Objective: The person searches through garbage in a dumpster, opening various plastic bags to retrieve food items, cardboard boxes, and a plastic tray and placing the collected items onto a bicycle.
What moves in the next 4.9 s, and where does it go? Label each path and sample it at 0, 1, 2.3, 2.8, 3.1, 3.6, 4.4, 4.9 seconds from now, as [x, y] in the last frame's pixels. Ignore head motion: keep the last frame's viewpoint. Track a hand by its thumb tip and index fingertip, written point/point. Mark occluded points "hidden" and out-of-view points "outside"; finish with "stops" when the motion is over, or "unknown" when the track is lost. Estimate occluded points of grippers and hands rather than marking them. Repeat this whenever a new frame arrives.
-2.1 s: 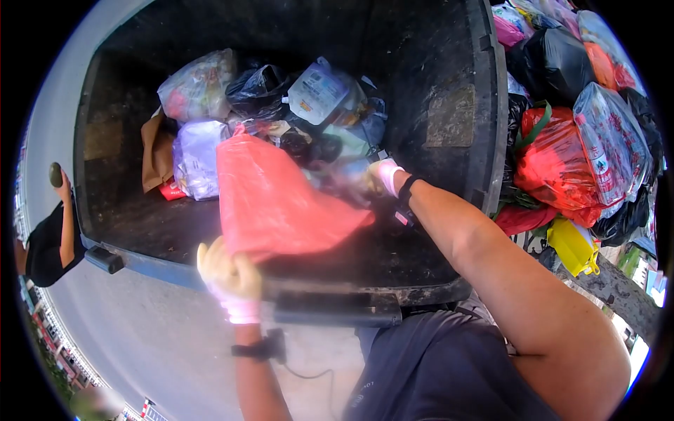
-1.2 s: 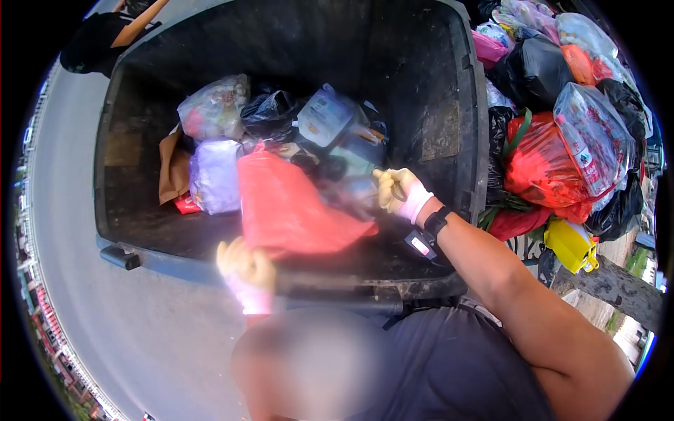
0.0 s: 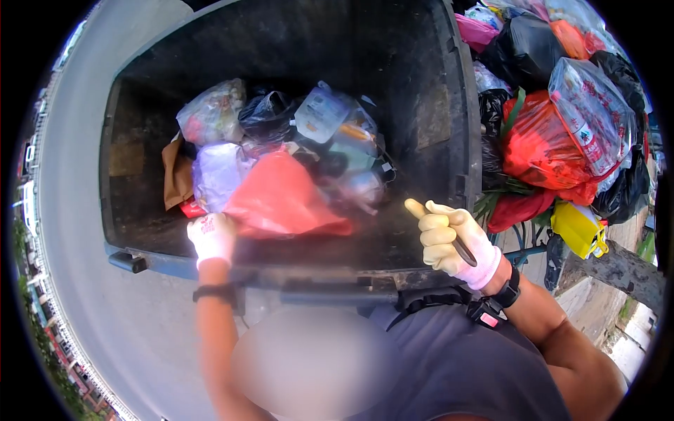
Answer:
red plastic mailer bag: [282, 200] [306, 197] stops
long metal hook rod: [461, 247] [443, 238] [293, 251] [285, 198] [318, 134] [592, 102] [643, 149] hidden
fried dough stick: hidden [342, 169] [208, 200] [208, 214] [214, 216] stops
fried dough stick: hidden [336, 136] [185, 182] [200, 183] [207, 187] [215, 186] stops
clear plastic bag with handles: [356, 135] [346, 146] [177, 188] [193, 190] [207, 191] [227, 197] [236, 190] [230, 184]
left hand: [232, 221]/[225, 228] [330, 180]/[332, 166] [198, 212]/[194, 203] [198, 222]/[196, 217] [200, 225]/[197, 216] [219, 222]/[219, 212] [239, 189]/[237, 179] [214, 210]/[212, 199]
right hand: [433, 204]/[415, 202] [515, 328]/[493, 353] [327, 294]/[324, 321] [315, 289]/[317, 294] [367, 293]/[357, 291] [561, 212]/[560, 196] [622, 179]/[626, 180] [634, 137]/[635, 138]

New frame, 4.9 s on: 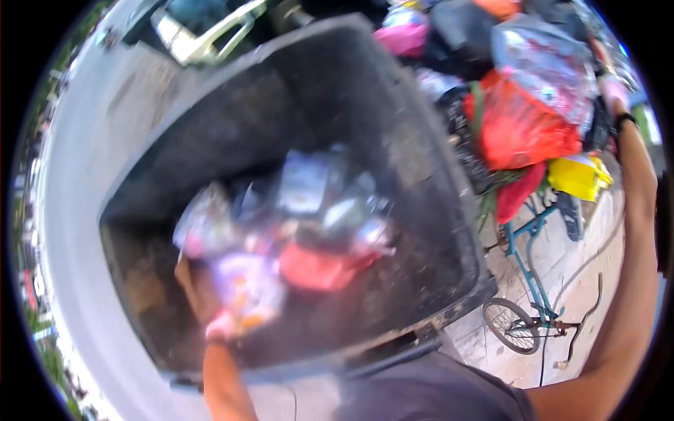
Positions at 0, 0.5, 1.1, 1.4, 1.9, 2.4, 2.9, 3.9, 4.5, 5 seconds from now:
fried dough stick: [252, 318] [251, 320] [254, 329] [262, 329] [264, 329] [257, 312] [258, 281] [221, 268] [236, 241] [297, 240]
fried dough stick: [240, 295] [233, 295] [221, 297] [234, 290] [246, 291] [241, 292] [230, 289] [209, 283] [241, 227] [303, 226]
clear plastic bag with handles: [256, 298] [255, 298] [250, 305] [257, 307] [267, 308] [257, 306] [259, 298] [234, 298] [246, 292] [267, 293]
left hand: [249, 316]/[243, 306] [242, 330]/[236, 324] [242, 339]/[242, 339] [230, 301]/[230, 297] [248, 284]/[248, 288] [244, 293]/[244, 290] [228, 288]/[231, 284] [205, 284]/[212, 272] [237, 276]/[232, 255] [252, 298]/[248, 291]
right hand: [591, 62]/[591, 60] [391, 45]/[372, 20] [262, 334]/[260, 326] [267, 334]/[264, 329] [271, 332]/[265, 329] [260, 314]/[259, 308] [256, 294]/[259, 278] [215, 265]/[216, 261] [234, 211]/[228, 216] [300, 204]/[288, 214]

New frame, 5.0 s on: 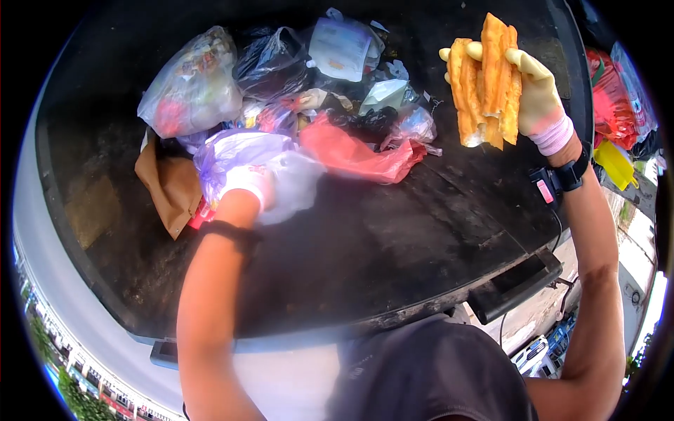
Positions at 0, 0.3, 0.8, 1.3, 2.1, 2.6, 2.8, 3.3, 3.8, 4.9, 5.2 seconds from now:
red plastic mailer bag: [353, 154] [392, 158] [366, 158] [259, 81] outside hidden [660, 221] [599, 220] [625, 172] [594, 177] [594, 177]
fried dough stick: [467, 95] [522, 114] [570, 168] [602, 231] [596, 275] [552, 326] [551, 333] [553, 304] [558, 292] [572, 269] [562, 273]
fried dough stick: [499, 79] [555, 108] [593, 171] [614, 236] [599, 282] [554, 334] [551, 340] [553, 310] [557, 298] [573, 273] [564, 278]
left hand: [271, 193]/[261, 181] [390, 158]/[364, 146] [355, 160]/[346, 165] [217, 191]/[211, 194] unknown
right hand: [515, 49]/[467, 49] [574, 88]/[532, 73] [609, 168]/[584, 142] [623, 239]/[611, 213] [605, 282]/[604, 262] [561, 335]/[563, 314] [556, 343]/[559, 326] [555, 313]/[555, 300] [561, 299]/[557, 287] [577, 275]/[573, 262] [568, 280]/[565, 267]

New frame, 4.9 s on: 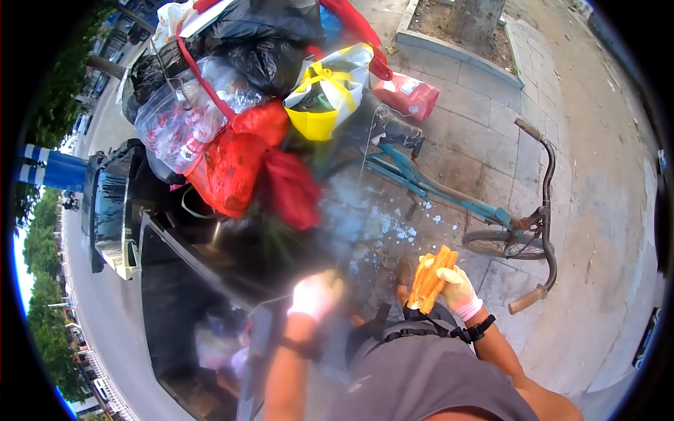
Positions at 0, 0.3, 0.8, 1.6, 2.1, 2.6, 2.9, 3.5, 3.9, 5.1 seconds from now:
fried dough stick: [422, 280] [437, 285] [420, 293] [296, 252] [202, 70] [198, 49] [199, 49] [202, 49] [172, 78] hidden
fried dough stick: [438, 277] [456, 280] [437, 284] [309, 254] [208, 69] [202, 49] [203, 49] [207, 48] [175, 76] hidden
left hand: [338, 280]/[332, 283] [417, 209]/[420, 205] [396, 224]/[388, 204] [248, 349]/[227, 334] [238, 339]/[226, 329] [243, 336]/[230, 327] [243, 337]/[229, 328] [240, 335]/[228, 328] [238, 339]/[230, 332] [231, 406]/[224, 399]
right hand: [444, 271]/[428, 261] [465, 275]/[448, 265] [441, 281]/[427, 271] [298, 255]/[300, 230] [205, 84]/[206, 60] [198, 64]/[200, 33] [201, 60]/[205, 35] [207, 56]/[214, 34] [180, 80]/[172, 66] [213, 371]/[206, 365]

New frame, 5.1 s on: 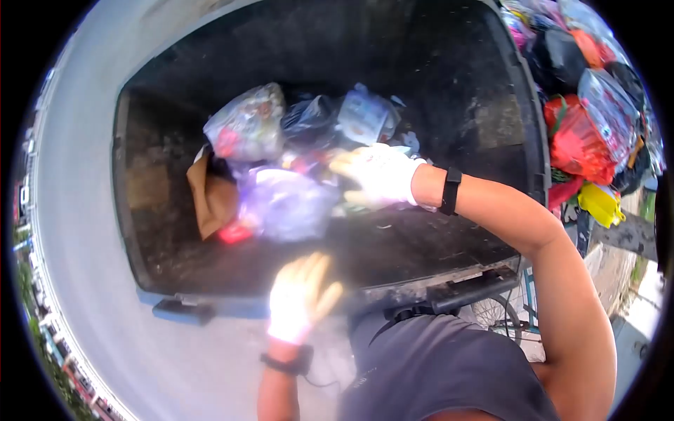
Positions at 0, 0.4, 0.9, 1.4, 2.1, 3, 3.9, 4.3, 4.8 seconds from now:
clear plastic bag with handles: [302, 208] [297, 214] [309, 212] [334, 148] [387, 181] [381, 127] [473, 211] [474, 223] [468, 228]
left hand: [337, 285]/[325, 259] [327, 285]/[315, 261] [321, 284]/[313, 264] [339, 214]/[323, 209] [376, 145]/[382, 156] [333, 78]/[341, 105] [487, 220]/[492, 224] [421, 209]/[425, 215] [361, 209]/[356, 196]
right hand: [353, 195]/[337, 169] [311, 230]/[309, 223] [316, 223]/[309, 217] [380, 136]/[359, 135] [424, 152]/[421, 139] [415, 108]/[416, 110] [515, 252]/[516, 243] [514, 263]/[519, 252] [520, 276]/[527, 265]

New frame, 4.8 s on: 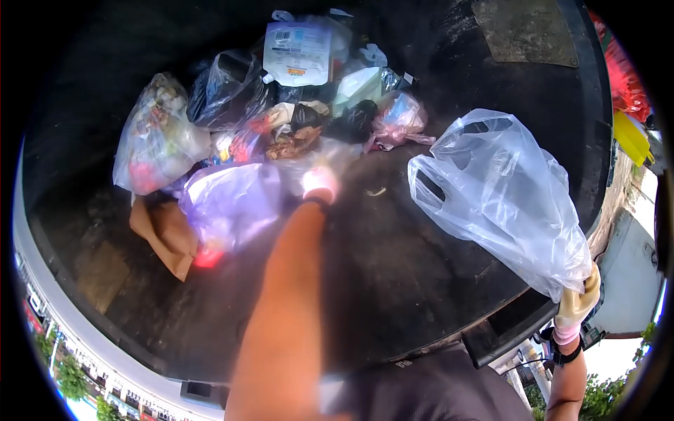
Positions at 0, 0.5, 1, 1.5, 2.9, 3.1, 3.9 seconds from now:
clear plastic bag with handles: [500, 200] [501, 200] [505, 197] [506, 196] [464, 260] [415, 302] [578, 280]
small translucent plastic bag: [321, 160] [321, 168] [418, 119] [348, 33] outside outside [513, 264]
left hand: [338, 178]/[326, 161] [346, 188]/[346, 187] [406, 111]/[416, 113] [348, 62]/[346, 64] unknown
right hand: [568, 278]/[577, 260] [568, 274]/[574, 260] [563, 275]/[572, 256] [565, 273]/[575, 254] [513, 232]/[530, 206] [435, 284]/[421, 250] unknown

